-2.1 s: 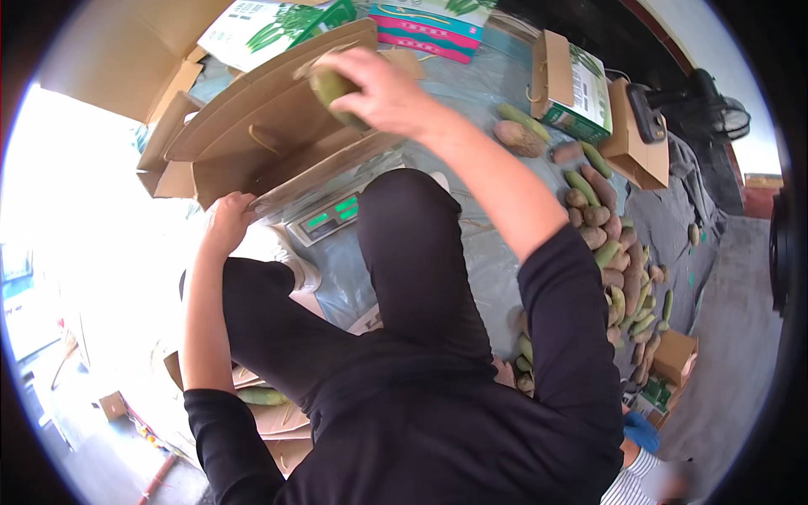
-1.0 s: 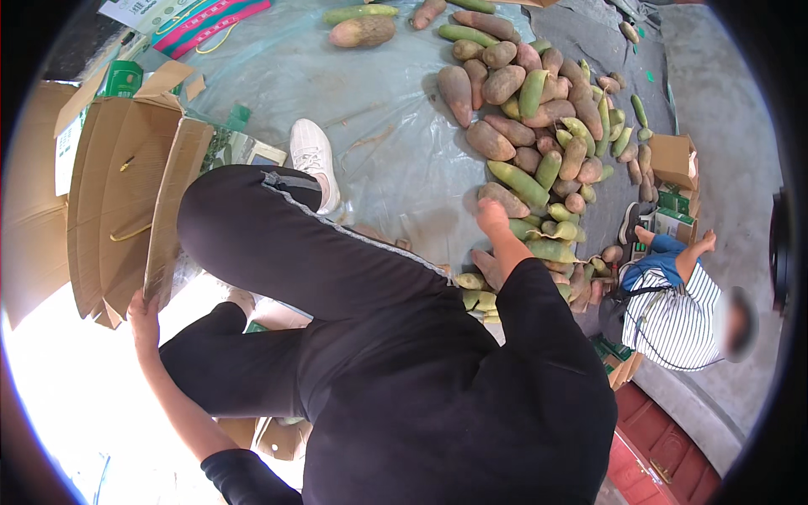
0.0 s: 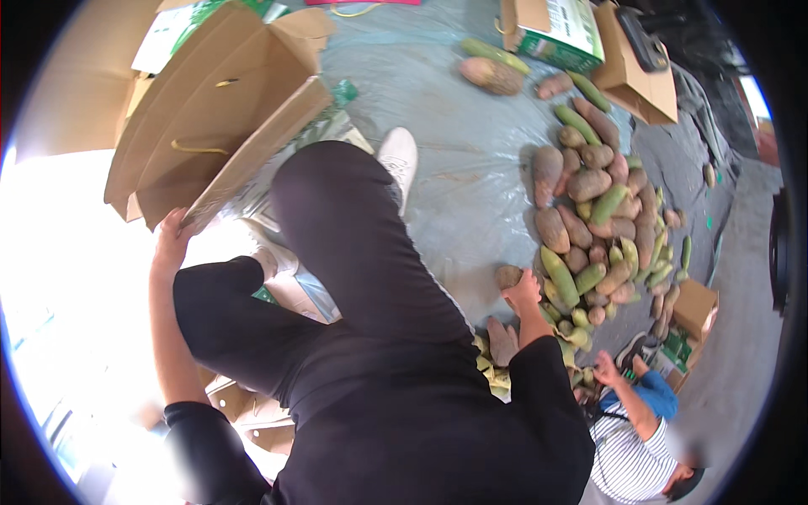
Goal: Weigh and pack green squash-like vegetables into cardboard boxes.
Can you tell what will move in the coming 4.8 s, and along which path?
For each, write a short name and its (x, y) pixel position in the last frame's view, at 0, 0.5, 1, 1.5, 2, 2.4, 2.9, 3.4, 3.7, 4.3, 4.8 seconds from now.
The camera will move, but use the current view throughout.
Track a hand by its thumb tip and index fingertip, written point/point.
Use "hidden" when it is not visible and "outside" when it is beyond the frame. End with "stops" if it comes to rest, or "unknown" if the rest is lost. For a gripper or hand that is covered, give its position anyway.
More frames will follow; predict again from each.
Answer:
large brown radish: (513, 278) (439, 114) (195, 161) (215, 183) (235, 158) stops
reddish-brown radish: (501, 341) (501, 341) (501, 341) (501, 341) (501, 341) (501, 341) (501, 339) (493, 337) (490, 319) (419, 66) (235, 128)
left hand: (188, 227)/(184, 212) (208, 228)/(210, 215) (207, 226)/(211, 215) (205, 223)/(213, 213) (191, 226)/(189, 207) (189, 220)/(189, 206) (189, 215)/(190, 201) (187, 222)/(184, 204) (193, 224)/(191, 204) (206, 227)/(208, 217) (207, 224)/(211, 214)
right hand: (507, 295)/(525, 272) (449, 151)/(467, 86) (227, 166)/(196, 134) (242, 192)/(223, 172) (388, 82)/(379, 61) (500, 280)/(499, 272) (494, 351)/(511, 330) (495, 346)/(506, 330) (484, 335)/(503, 318) (431, 106)/(449, 48) (271, 122)/(241, 103)

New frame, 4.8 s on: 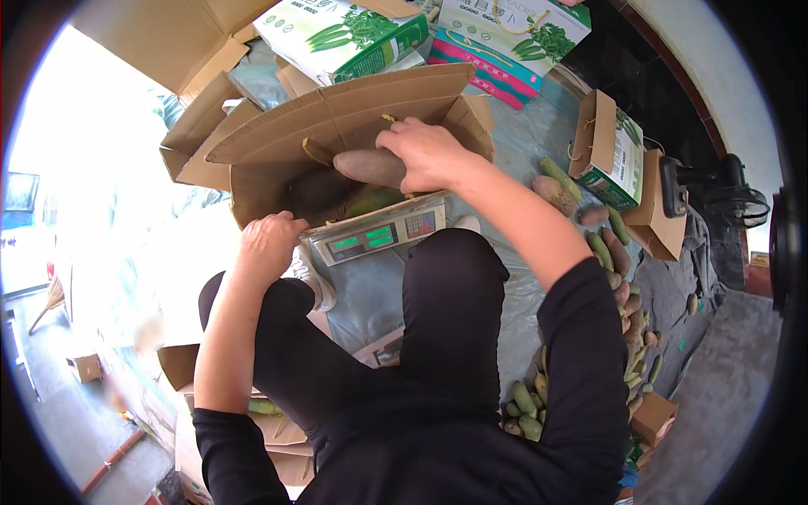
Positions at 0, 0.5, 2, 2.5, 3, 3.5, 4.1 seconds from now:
open cardboard gift box with yellow handles: (353, 145) (345, 151) (322, 123) (326, 130) (330, 135) (351, 150) (345, 144)
reddish-brown radish: (375, 167) (402, 161) stops
green radish: hidden hidden hidden hidden (484, 406) (527, 322) (510, 167)
left hand: (294, 241)/(300, 232) (294, 236)/(297, 223) (260, 211)/(263, 191) (260, 219)/(262, 200) (263, 226)/(264, 202) (290, 235)/(297, 218) (294, 231)/(298, 220)
right hand: (408, 178)/(386, 144) (458, 144)/(453, 117) (455, 404)/(461, 396) (460, 408)/(458, 403) (493, 390)/(489, 391) (551, 320)/(544, 320) (622, 132)/(592, 126)

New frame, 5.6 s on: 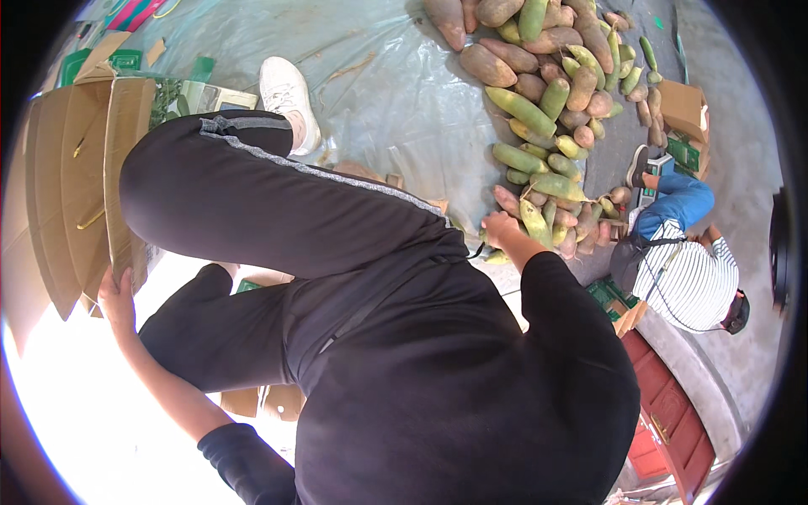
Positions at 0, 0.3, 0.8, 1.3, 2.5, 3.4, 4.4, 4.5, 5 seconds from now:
green radish: hidden hidden (506, 222) (424, 118) (135, 157) stops
long green radish: hidden hidden hidden hidden hidden hidden (452, 230) (448, 226) (492, 215)
left hand: (122, 270)/(114, 262) (127, 270)/(119, 261) (133, 272)/(123, 264) (137, 267)/(131, 255) (138, 270)/(133, 257) (126, 273)/(120, 263) (121, 277)/(111, 269) (120, 280)/(111, 272) (133, 278)/(124, 267)
right hand: (488, 235)/(486, 224) (492, 243)/(489, 237) (495, 192)/(492, 195) (418, 78)/(411, 85) (59, 187)/(58, 175) (453, 187)/(452, 187) (472, 231)/(464, 219) (465, 228)/(459, 219) (470, 186)/(468, 179)

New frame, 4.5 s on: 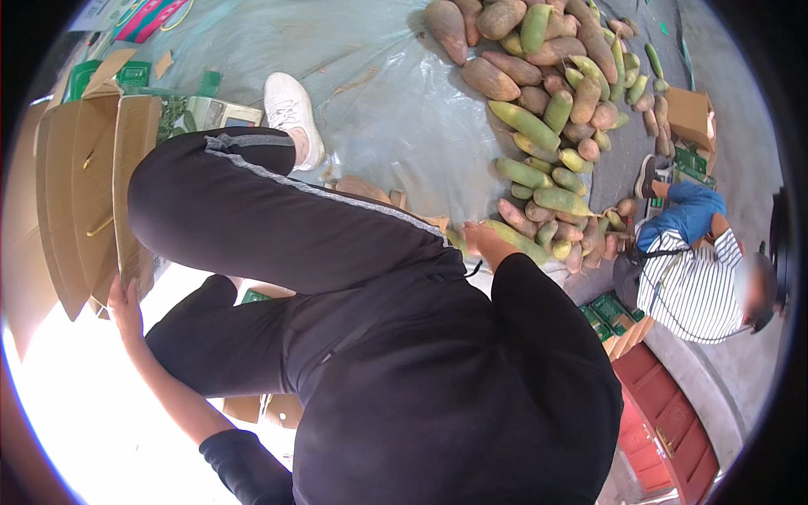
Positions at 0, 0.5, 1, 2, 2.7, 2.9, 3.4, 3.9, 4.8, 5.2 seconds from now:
open cardboard gift box with yellow handles: (95, 199) (116, 188) (112, 190) (112, 195) (109, 200) (114, 186) (119, 196) (111, 185) (117, 184) (119, 200)
long green radish: (460, 239) (503, 229) (492, 167) hidden (130, 216) stops
oval brown radish: (361, 189) (361, 189) (361, 189) (361, 189) (361, 189) (361, 189) (361, 189) (361, 189) (365, 180) (357, 129)
left hand: (131, 278)/(122, 269) (144, 277)/(135, 266) (147, 275)/(140, 259) (146, 277)/(141, 265) (140, 275)/(136, 264) (137, 272)/(132, 260) (133, 264)/(128, 254) (121, 271)/(121, 261) (121, 266)/(121, 257) (120, 237)/(120, 230)
right hand: (475, 242)/(470, 232) (482, 199)/(480, 192) (486, 148)/(487, 138) unknown

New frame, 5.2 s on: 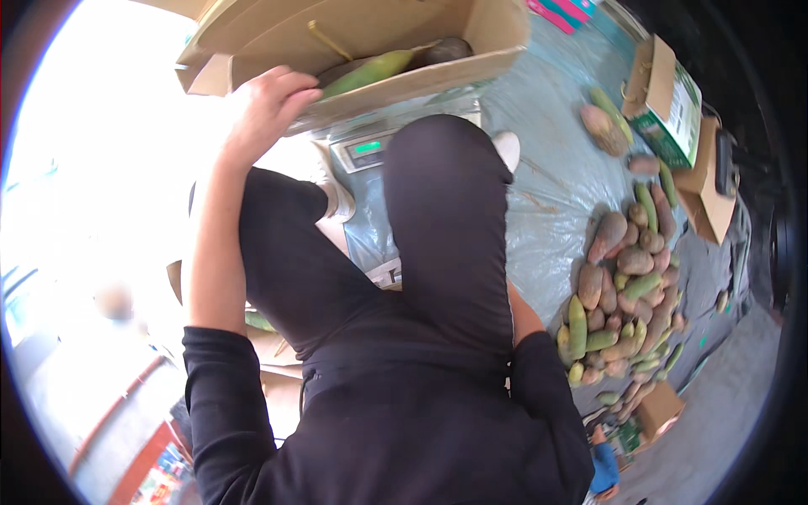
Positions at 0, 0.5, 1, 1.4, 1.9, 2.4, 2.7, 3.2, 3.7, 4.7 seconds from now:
oval brown radish: (509, 230) (596, 191) (554, 19) (441, 44) stops
left hand: (346, 80)/(346, 72) (324, 93)/(320, 86) (327, 103)/(322, 97) (326, 101)/(321, 95) (330, 96)/(325, 89) (332, 92)/(327, 86) (317, 88)/(312, 84) (270, 75)/(264, 69) (243, 81)/(220, 83) (266, 107)/(264, 114)
right hand: (500, 259)/(507, 252) (592, 198)/(620, 188) (551, 17)/outside (524, 26)/(547, 13) (540, 233)/(535, 229) (531, 240)/(522, 237) (531, 230)/(522, 226) (568, 164)/(570, 158) (528, 11)/(546, 21) (506, 18)/(516, 20)

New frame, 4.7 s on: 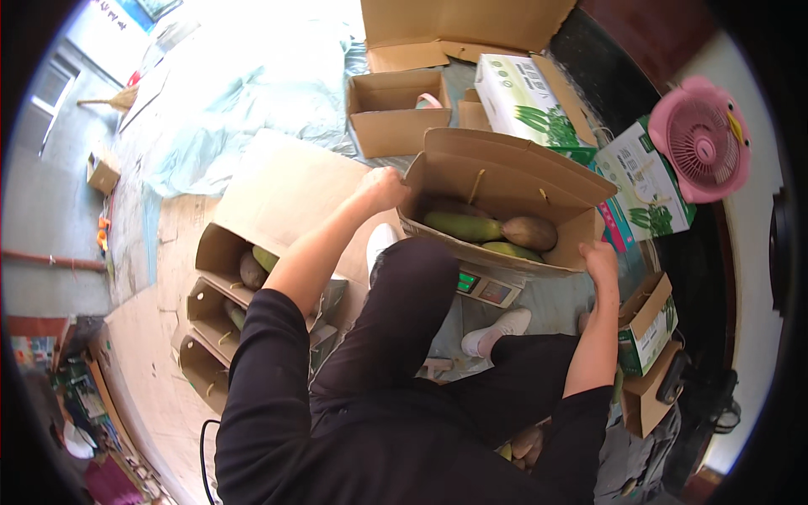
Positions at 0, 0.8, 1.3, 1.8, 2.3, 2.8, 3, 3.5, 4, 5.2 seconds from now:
open cardboard gift box with yellow handles: (505, 208) (277, 190) (293, 205) (315, 208) stops
left hand: (407, 190)/(395, 190) (225, 201)/(220, 202) (239, 218)/(232, 198) (260, 227)/(251, 213) (328, 213)/(326, 197) (479, 257)/(492, 243) (475, 255)/(486, 241) (449, 240)/(455, 228) (446, 239)/(450, 227) (445, 245)/(450, 229)
right hand: (582, 246)/(584, 247) (369, 221)/(377, 221) (423, 213)/(424, 216) (487, 282)/(487, 280) (499, 301)/(502, 294) (567, 291)/(565, 279) (602, 298)/(603, 294) (611, 328)/(618, 328) (615, 326)/(627, 329) (694, 364)/(697, 348)

